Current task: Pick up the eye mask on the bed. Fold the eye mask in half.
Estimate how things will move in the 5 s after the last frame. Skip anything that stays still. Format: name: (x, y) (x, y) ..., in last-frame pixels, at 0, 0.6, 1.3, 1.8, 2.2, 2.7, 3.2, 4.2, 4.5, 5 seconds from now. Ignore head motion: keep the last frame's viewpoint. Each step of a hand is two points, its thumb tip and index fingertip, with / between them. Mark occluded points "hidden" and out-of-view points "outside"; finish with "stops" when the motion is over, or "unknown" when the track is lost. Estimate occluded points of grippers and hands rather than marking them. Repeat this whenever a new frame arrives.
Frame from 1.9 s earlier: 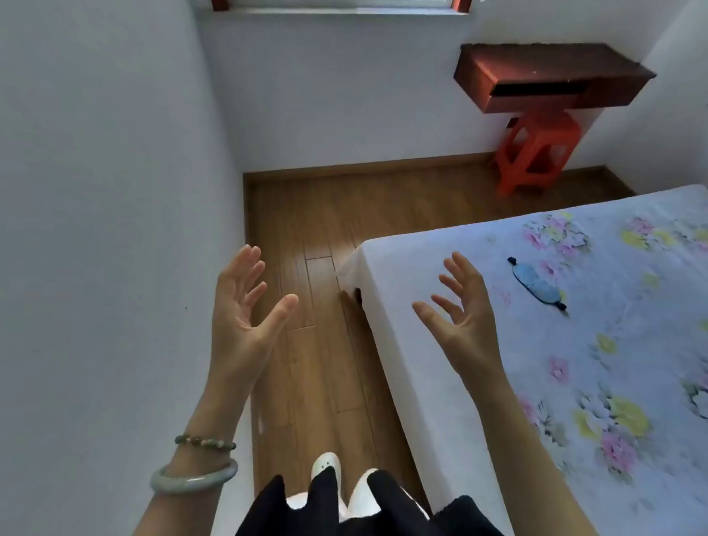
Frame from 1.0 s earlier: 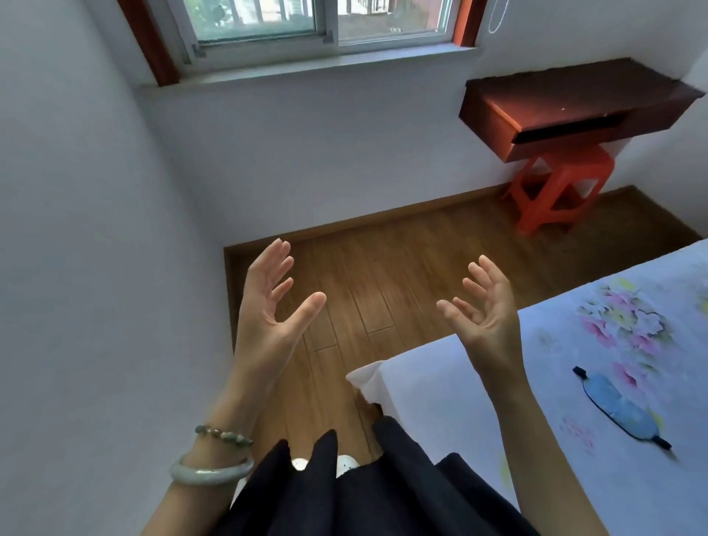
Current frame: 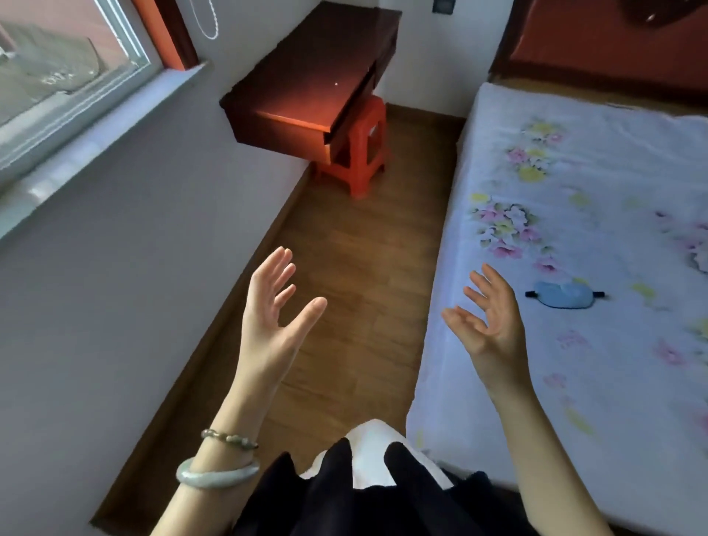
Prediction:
light blue eye mask: (564, 295) (564, 295) (564, 295) (564, 295) (564, 295) (564, 295) (564, 295) (554, 276) (540, 285) (540, 286)
left hand: (327, 297)/(288, 245) (430, 147)/(417, 112) (580, 101)/(598, 71) (612, 103)/(639, 99) (602, 166)/(634, 163) (546, 257)/(566, 257) (530, 294)/(537, 295) (560, 248)/(559, 252) (535, 256)/(536, 258) (539, 257)/(541, 262)
right hand: (447, 310)/(478, 263) (505, 193)/(543, 163) (615, 165)/(670, 161) (623, 146)/(673, 153) (615, 188)/(652, 207) (577, 278)/(603, 285) (547, 318)/(563, 307) (562, 289)/(564, 287) (543, 296)/(554, 302) (543, 307)/(543, 308)

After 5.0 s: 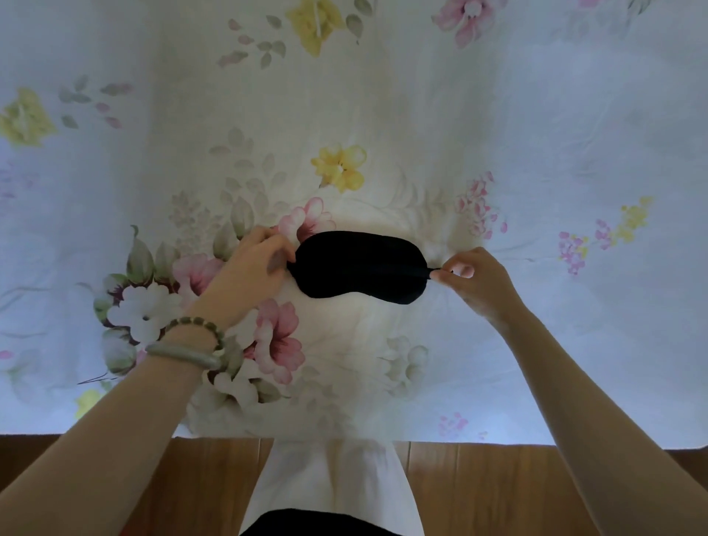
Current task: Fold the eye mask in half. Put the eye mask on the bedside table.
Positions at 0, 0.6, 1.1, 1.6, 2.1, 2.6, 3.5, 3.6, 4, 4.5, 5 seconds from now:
light blue eye mask: (361, 265) (360, 265) (361, 266) (356, 262) (329, 259) (323, 262) (338, 260) (354, 260) hidden hidden hidden
left hand: (280, 265)/(293, 260) (289, 258)/(273, 261) (352, 309)/(347, 267) (348, 305)/(352, 265) (304, 276)/(312, 291) (299, 274)/(290, 275) (305, 280)/(300, 274) (317, 286)/(310, 277) unknown
right hand: (429, 273)/(440, 279) (435, 273)/(441, 276) (412, 283)/(421, 287) (388, 274)/(394, 275) (318, 290)/(312, 269) (332, 285)/(324, 266) (357, 282)/(369, 266) (378, 291)/(391, 269) unknown

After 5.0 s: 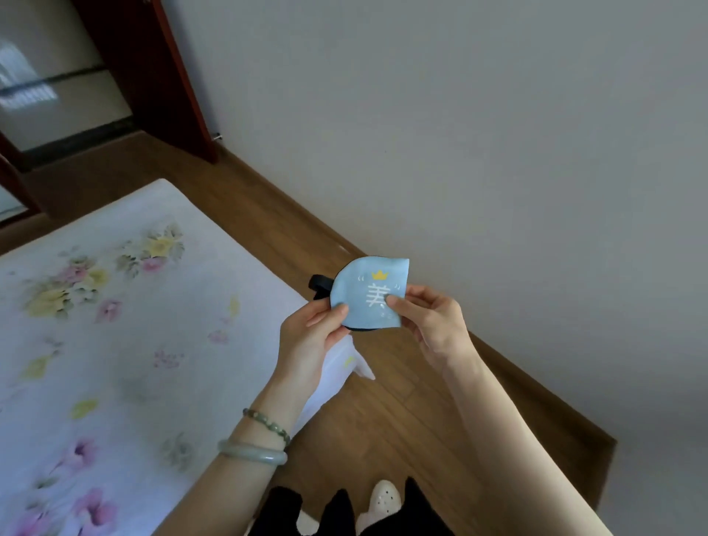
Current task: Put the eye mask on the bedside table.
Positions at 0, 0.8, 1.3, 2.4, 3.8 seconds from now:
light blue eye mask: (370, 293) (422, 176) (358, 120) (222, 57) (39, 18)
left hand: (345, 306)/(347, 299) (406, 182)/(403, 178) (348, 128)/(344, 127) (216, 62)/(214, 62) (42, 22)/(41, 30)
right hand: (385, 301)/(391, 293) (436, 181)/(434, 180) (371, 121)/(369, 117) (230, 55)/(229, 56) (44, 13)/(41, 15)

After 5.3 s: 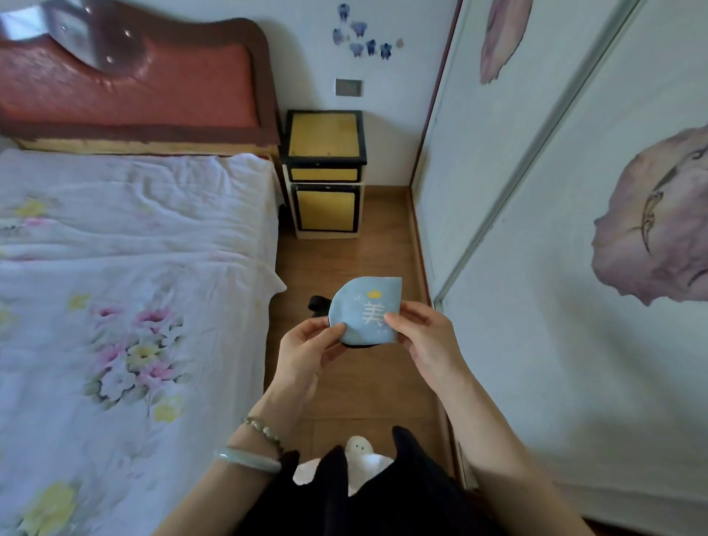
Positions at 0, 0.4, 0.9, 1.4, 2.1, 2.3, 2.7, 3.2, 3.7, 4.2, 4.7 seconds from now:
light blue eye mask: (365, 311) (330, 217) (294, 129) (307, 85) (313, 67) (309, 75) (304, 97) (302, 114) (302, 113) stops
left hand: (344, 326)/(340, 325) (312, 229)/(313, 229) (278, 138)/(280, 139) (294, 93)/(295, 96) (303, 75)/(303, 78) (299, 86)/(298, 88) (295, 106)/(295, 103) (293, 118)/(291, 118) (302, 129)/(298, 121) (295, 104)/(288, 101) outside
right hand: (382, 318)/(385, 305) (345, 221)/(348, 213) (305, 132)/(311, 130) (316, 86)/(319, 86) (321, 69)/(323, 67) (315, 76)/(318, 71) (309, 98)/(311, 96) (308, 116)/(310, 117) (308, 119)/(309, 114) (324, 97)/(324, 93) outside

